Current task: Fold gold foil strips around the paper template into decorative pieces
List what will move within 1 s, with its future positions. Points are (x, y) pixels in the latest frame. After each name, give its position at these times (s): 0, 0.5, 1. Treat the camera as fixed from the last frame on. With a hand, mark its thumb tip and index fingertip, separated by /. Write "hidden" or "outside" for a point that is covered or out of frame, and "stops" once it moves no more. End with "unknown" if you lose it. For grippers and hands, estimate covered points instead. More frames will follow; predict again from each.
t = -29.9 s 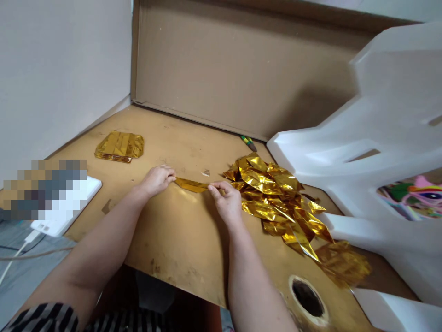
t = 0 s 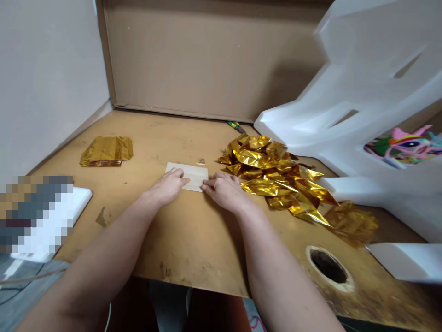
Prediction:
right hand: (202, 184)/(202, 189) (189, 186)/(190, 186) (187, 187)/(190, 185)

